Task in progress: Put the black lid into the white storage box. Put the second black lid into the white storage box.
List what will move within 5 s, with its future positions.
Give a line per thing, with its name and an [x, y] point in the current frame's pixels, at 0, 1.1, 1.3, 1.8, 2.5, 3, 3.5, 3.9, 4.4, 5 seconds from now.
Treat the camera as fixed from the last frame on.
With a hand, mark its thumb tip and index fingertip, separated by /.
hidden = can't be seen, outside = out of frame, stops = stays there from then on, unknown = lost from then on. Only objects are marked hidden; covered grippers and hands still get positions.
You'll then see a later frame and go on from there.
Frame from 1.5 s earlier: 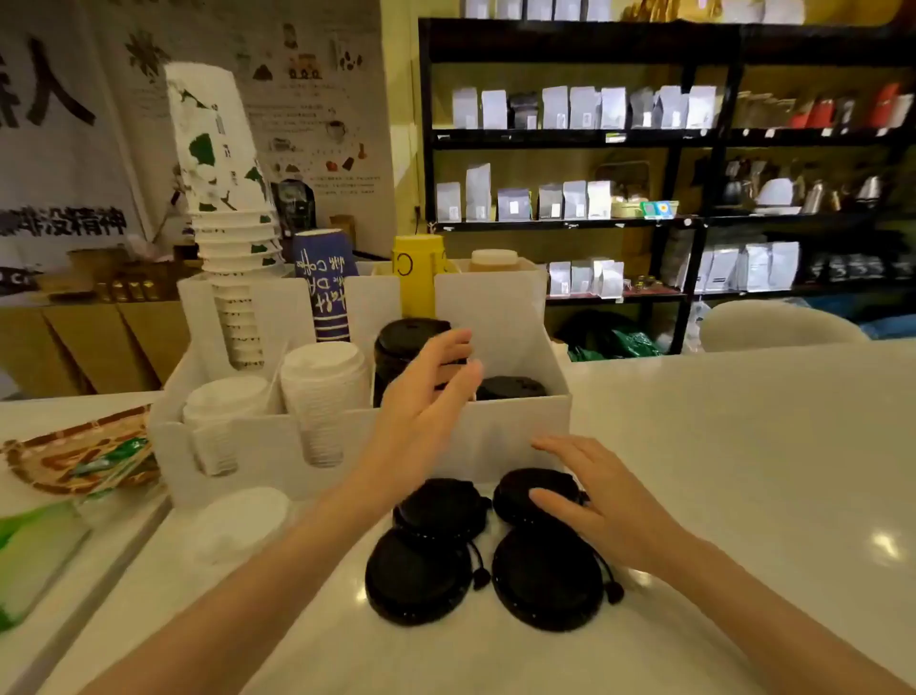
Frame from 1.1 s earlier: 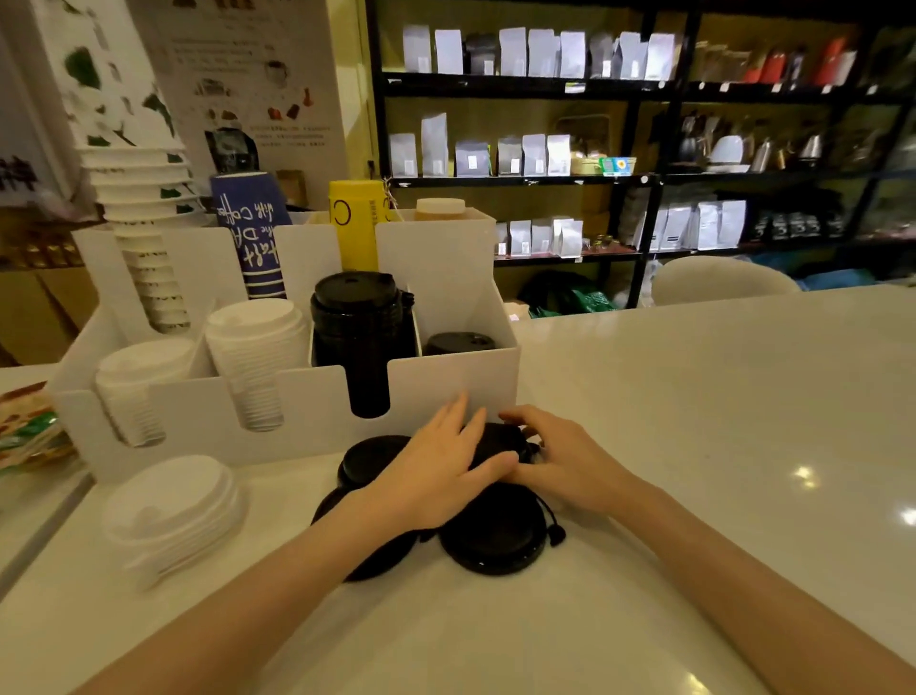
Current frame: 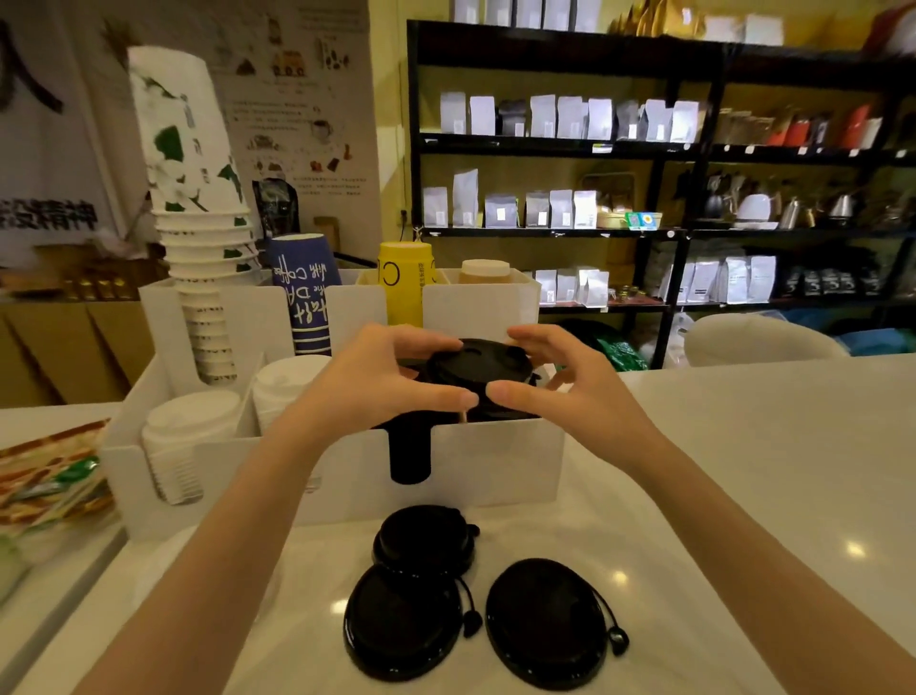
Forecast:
black cup lid: [479, 367] [400, 344] [402, 348] [406, 350] [402, 354] [402, 354] [402, 354] hidden hidden hidden
black cup lid: [424, 540] [424, 540] [424, 540] [424, 540] [424, 540] [423, 539] [410, 409] [402, 315] [401, 331] [403, 340]
left hand: [480, 398]/[474, 337] [394, 371]/[390, 326] [393, 375]/[394, 333] [408, 384]/[399, 333] [403, 442]/[399, 386] [429, 567]/[424, 506] [420, 426]/[410, 365] [408, 341]/[393, 286] [404, 348]/[386, 305] [410, 363]/[395, 311]
right hand: [486, 382]/[501, 321] [425, 355]/[438, 323] [423, 357]/[434, 328] [426, 367]/[434, 331] [435, 552]/[437, 488] [441, 554]/[445, 497] [446, 417]/[441, 385] [439, 319]/[445, 281] [426, 336]/[426, 307] [416, 359]/[433, 316]

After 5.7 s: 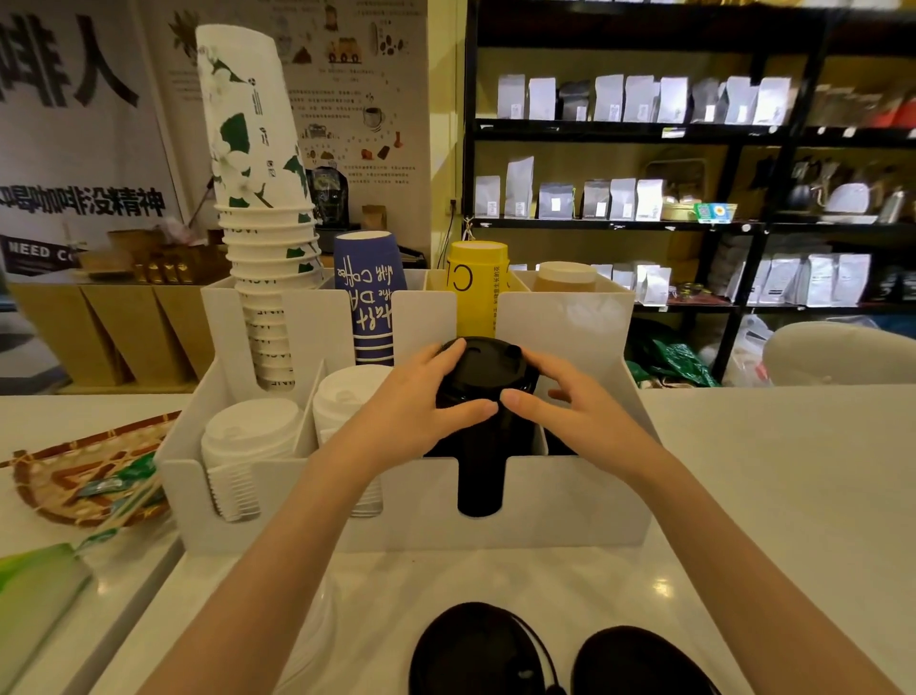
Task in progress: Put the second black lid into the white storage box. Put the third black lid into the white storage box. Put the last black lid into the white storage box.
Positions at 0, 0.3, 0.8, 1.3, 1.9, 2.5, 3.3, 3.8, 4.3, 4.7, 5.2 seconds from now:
black cup lid: [477, 661] [477, 661] [477, 661] [474, 650] [490, 384] [482, 349] [479, 357] [483, 360] [484, 360] [489, 371] [489, 371]
left hand: [494, 395]/[470, 325] [492, 400]/[478, 345] [500, 535]/[488, 448] outside/[493, 624] [517, 459]/[488, 363] [508, 379]/[472, 317] [496, 393]/[481, 332] [511, 389]/[480, 330] [506, 396]/[481, 340] [503, 412]/[469, 342] outside/[644, 586]
right hand: [500, 391]/[496, 346] [530, 436]/[553, 363] outside/[493, 621] outside/[490, 624] [534, 421]/[525, 355] [530, 358]/[517, 328] [519, 374]/[519, 341] [527, 371]/[505, 344] [543, 373]/[546, 325] [643, 614]/[630, 499] outside/[651, 636]

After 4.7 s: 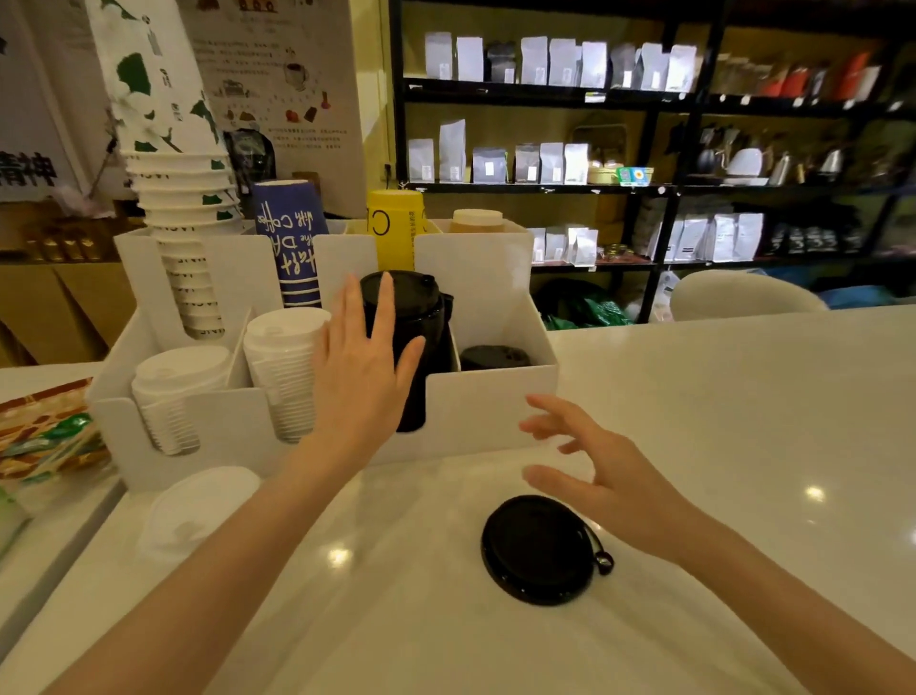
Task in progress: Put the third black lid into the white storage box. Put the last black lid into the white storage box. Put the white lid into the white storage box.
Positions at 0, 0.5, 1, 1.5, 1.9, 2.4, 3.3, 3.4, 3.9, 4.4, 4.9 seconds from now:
black cup lid: [538, 549] [531, 536] [522, 496] [464, 310] [408, 274] [403, 292] [407, 295] [408, 295] [395, 290] stops
left hand: [417, 334]/[384, 274] [546, 547]/[534, 459] [544, 553]/[536, 456] [472, 342]/[468, 261] [416, 287]/[394, 230] [404, 306]/[391, 257] [426, 305]/[390, 261] [425, 306]/[389, 264] [384, 321]/[366, 260] [196, 453]/[177, 389] [234, 584]/[183, 477]
right hand: [522, 467]/[518, 389] [548, 585]/[539, 494] [543, 545]/[534, 469] [470, 328]/[480, 257] [430, 277]/[437, 243] [433, 296]/[430, 258] [429, 301]/[431, 259] [426, 300]/[428, 265] [381, 320]/[390, 268] [238, 547]/[235, 453] [245, 564]/[232, 478]

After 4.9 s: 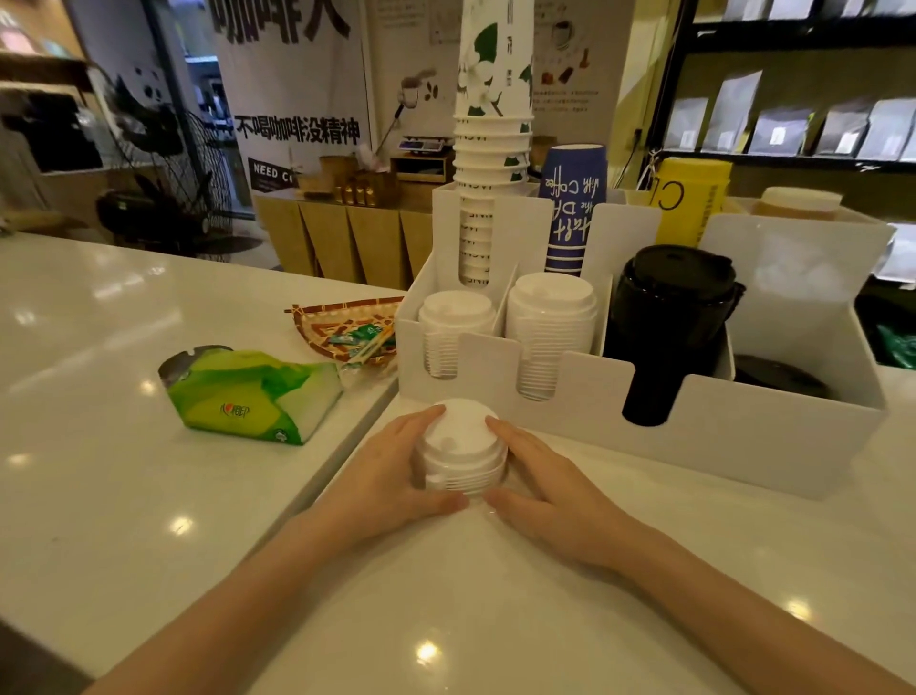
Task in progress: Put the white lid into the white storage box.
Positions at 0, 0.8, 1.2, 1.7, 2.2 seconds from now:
stack of white lids: [461, 447] [453, 252] [460, 285] stops
left hand: [472, 498]/[446, 397] [459, 283]/[436, 224] [470, 312]/[444, 268] [462, 327]/[448, 267] [444, 333]/[445, 276]
right hand: [484, 487]/[483, 411] [492, 260]/[477, 222] [495, 285]/[479, 268] [489, 290]/[475, 274] [484, 297]/[474, 281]

